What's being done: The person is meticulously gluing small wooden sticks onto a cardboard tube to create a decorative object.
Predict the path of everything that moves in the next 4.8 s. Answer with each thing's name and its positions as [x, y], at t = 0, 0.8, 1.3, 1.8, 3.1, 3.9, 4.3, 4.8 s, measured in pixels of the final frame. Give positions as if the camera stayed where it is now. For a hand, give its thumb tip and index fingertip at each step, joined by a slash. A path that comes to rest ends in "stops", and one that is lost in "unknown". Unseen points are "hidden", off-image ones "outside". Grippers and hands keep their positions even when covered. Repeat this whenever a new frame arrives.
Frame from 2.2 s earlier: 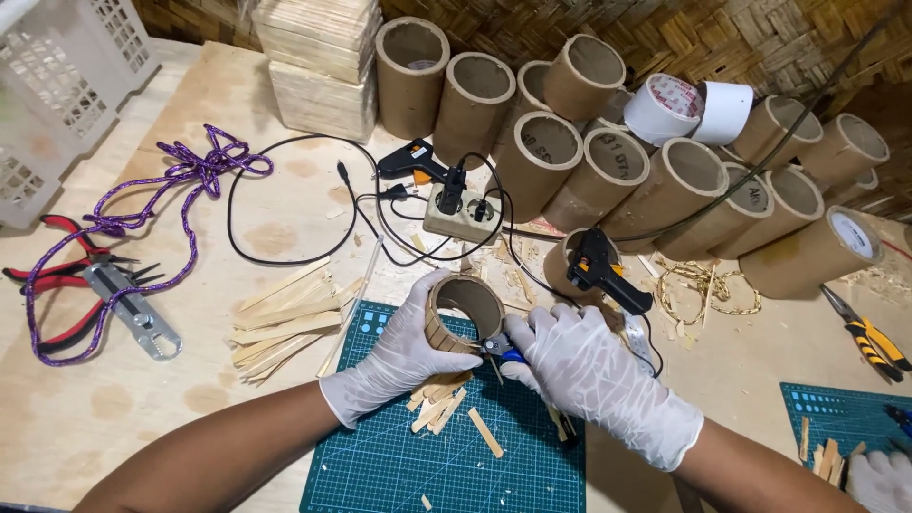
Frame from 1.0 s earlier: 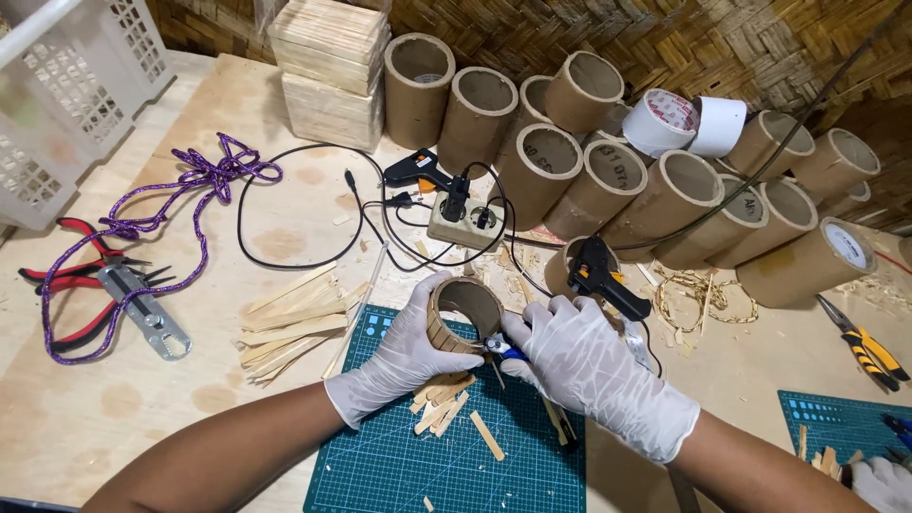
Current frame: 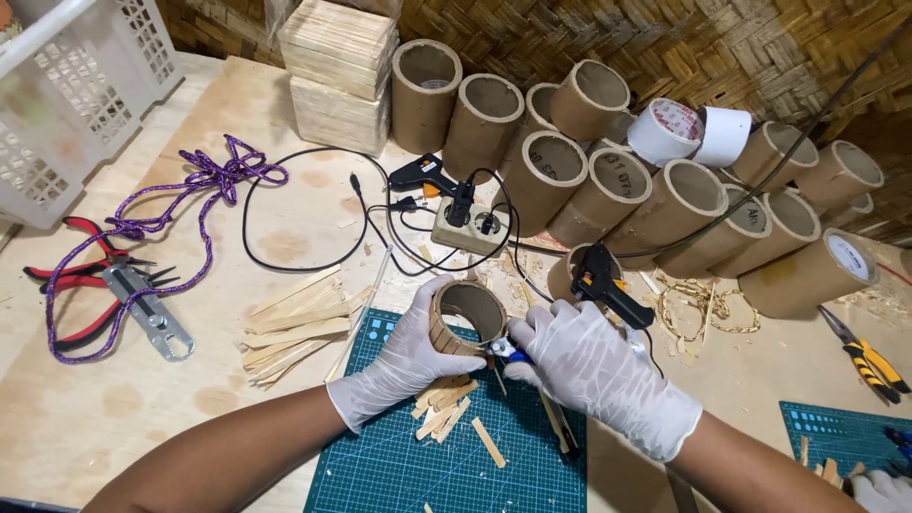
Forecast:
right hand: [509, 367]/[521, 335] [515, 362]/[526, 338] [495, 371]/[527, 340] [498, 366]/[524, 336] [510, 357]/[523, 331] [513, 351]/[519, 338] [514, 354]/[524, 336] [488, 363]/[518, 332]

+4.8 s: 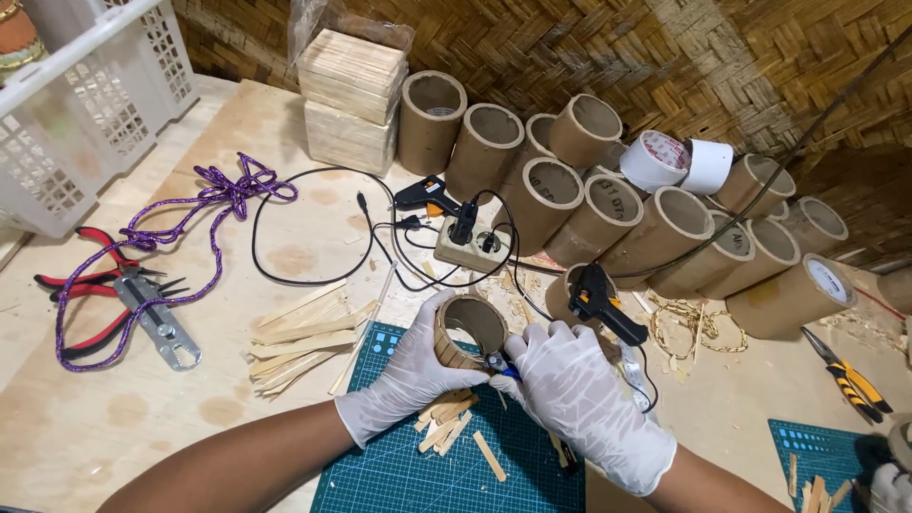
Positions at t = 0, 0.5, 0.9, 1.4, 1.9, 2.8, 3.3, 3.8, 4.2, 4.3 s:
right hand: [491, 378]/[520, 348] [498, 384]/[523, 351] [509, 380]/[526, 360] [505, 383]/[523, 362] [519, 380]/[521, 354] [522, 376]/[523, 355] [510, 380]/[524, 355] [502, 383]/[528, 358] [512, 383]/[517, 355] [515, 382]/[517, 354]

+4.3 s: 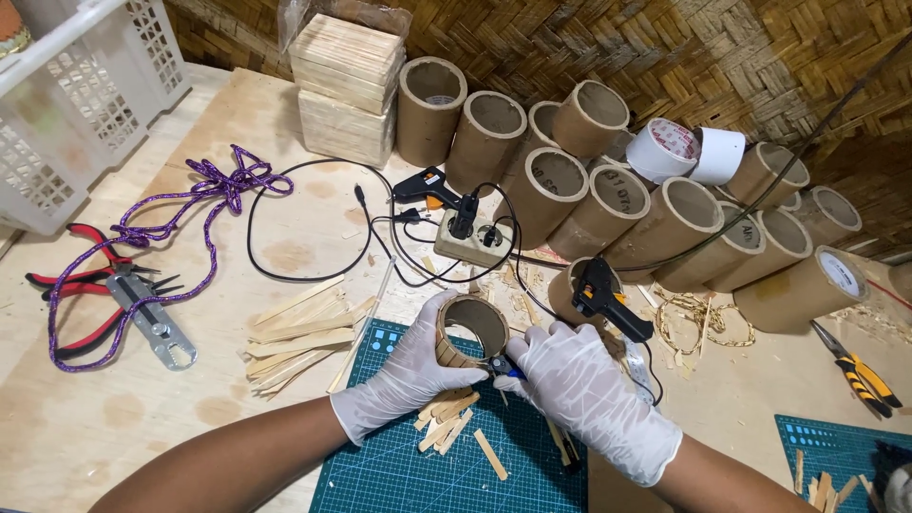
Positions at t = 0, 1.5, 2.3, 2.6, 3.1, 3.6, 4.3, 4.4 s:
short cardboard tube covered with wooden sticks: [470, 333] [468, 333] [469, 332] [469, 334] [468, 333] [466, 339] [483, 362] [480, 362]
blue-handled flush cutters: [507, 368] [507, 366] [508, 366] [506, 366] [505, 364] [542, 349] [555, 396] [551, 395]
left hand: [488, 376]/[460, 292] [487, 372]/[457, 292] [485, 372]/[457, 292] [485, 374]/[457, 293] [484, 371]/[456, 292] [478, 368]/[455, 296] [476, 411]/[477, 306] [474, 410]/[474, 305]
right hand: [516, 378]/[518, 350] [518, 374]/[525, 353] [498, 377]/[526, 344] [489, 382]/[521, 350] [497, 376]/[522, 349] [508, 359]/[515, 346] [513, 399]/[530, 378] [512, 397]/[526, 377]

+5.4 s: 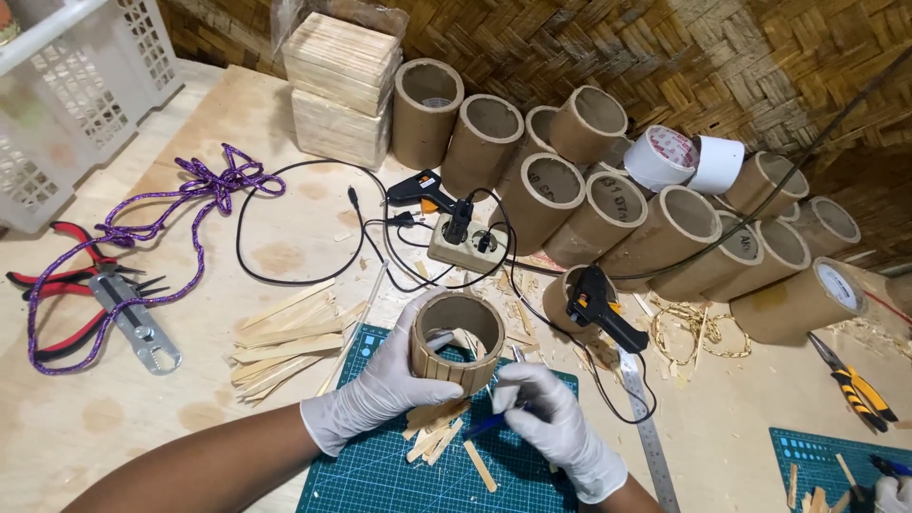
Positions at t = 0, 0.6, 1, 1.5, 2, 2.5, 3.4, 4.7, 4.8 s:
short cardboard tube covered with wooden sticks: [456, 343] [448, 332] [462, 340] [437, 307] [463, 336] [480, 366] [471, 350] [473, 366] [474, 365]
blue-handled flush cutters: [492, 422] [497, 412] [507, 393] [532, 361] [534, 373] [547, 359] [595, 366] [555, 407] [552, 409]
left hand: [462, 391]/[444, 294] [435, 350]/[442, 291] [447, 357]/[452, 291] [408, 308]/[436, 285] [476, 391]/[435, 279] [454, 361]/[478, 366] [466, 384]/[469, 308] [480, 423]/[466, 304] [480, 424]/[465, 303]
right hand: [510, 409]/[501, 378] [503, 414]/[482, 416] [519, 395]/[498, 387] [542, 350]/[530, 340] [505, 374]/[504, 360] [525, 360]/[522, 350] [563, 394]/[547, 336] [535, 443]/[542, 358] [531, 445]/[540, 361]

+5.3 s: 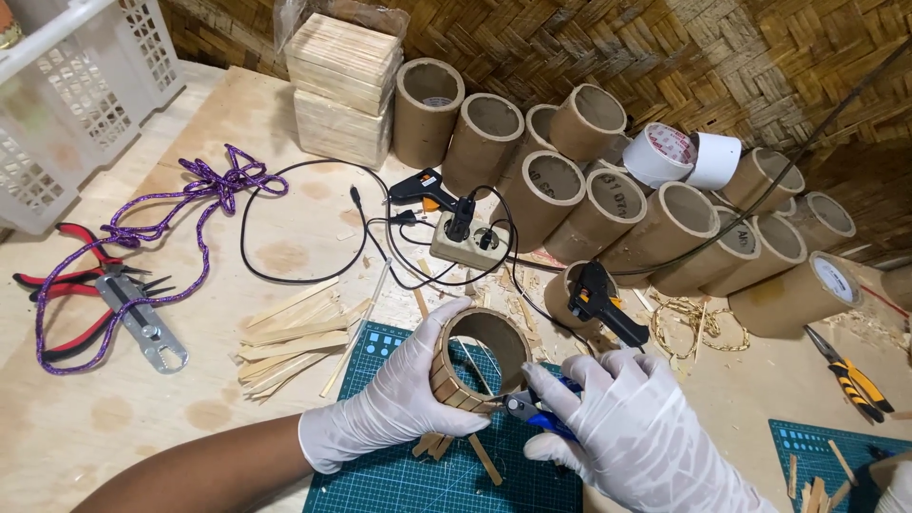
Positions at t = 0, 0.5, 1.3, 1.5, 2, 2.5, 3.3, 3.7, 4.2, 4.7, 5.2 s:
blue-handled flush cutters: [542, 412] [543, 416] [556, 430] [556, 430] [554, 431] [534, 393] [538, 375] [534, 381] [535, 382] [536, 386] [529, 374]
left hand: [487, 422]/[469, 300] [487, 429]/[470, 304] [488, 442]/[477, 313] [488, 443]/[478, 313] [485, 442]/[480, 315] [484, 411]/[472, 305] [481, 392]/[466, 297] [481, 398]/[467, 297] [481, 400]/[468, 297] [482, 401]/[468, 300] [480, 394]/[467, 301]
right hand: [524, 450]/[535, 369] [527, 456]/[535, 375] [540, 469]/[549, 382] [543, 471]/[551, 388] [542, 471]/[551, 386] [524, 416]/[562, 379] [524, 404]/[549, 347] [518, 415]/[548, 362] [521, 413]/[553, 359] [522, 414]/[553, 366] [520, 392]/[554, 363]

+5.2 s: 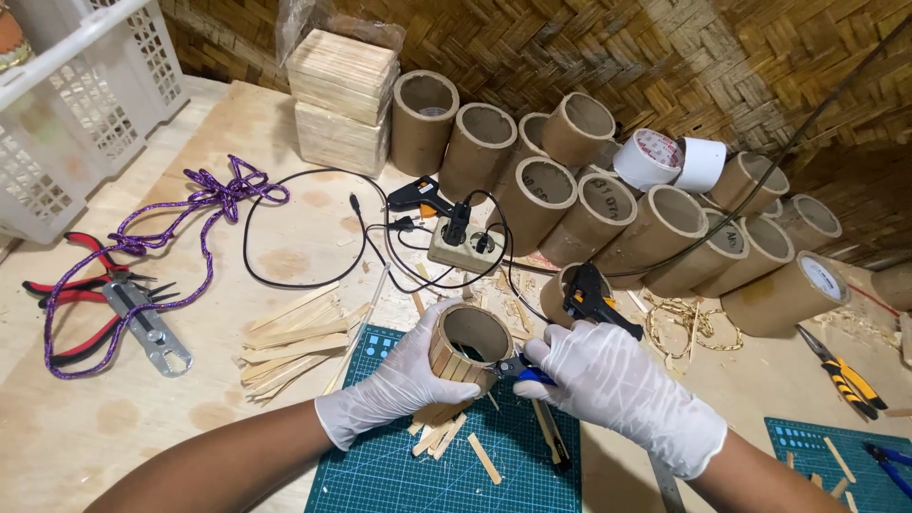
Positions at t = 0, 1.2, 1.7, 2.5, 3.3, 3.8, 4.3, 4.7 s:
blue-handled flush cutters: [524, 370] [528, 362] [519, 368] [510, 366] [509, 365] [507, 366] [506, 368] [512, 356]
right hand: [516, 389]/[549, 360] [518, 385]/[539, 356] [510, 385]/[518, 339] [507, 378]/[534, 356] [500, 382]/[528, 351] [499, 381]/[528, 354] [512, 379]/[530, 361] [501, 372]/[526, 357]

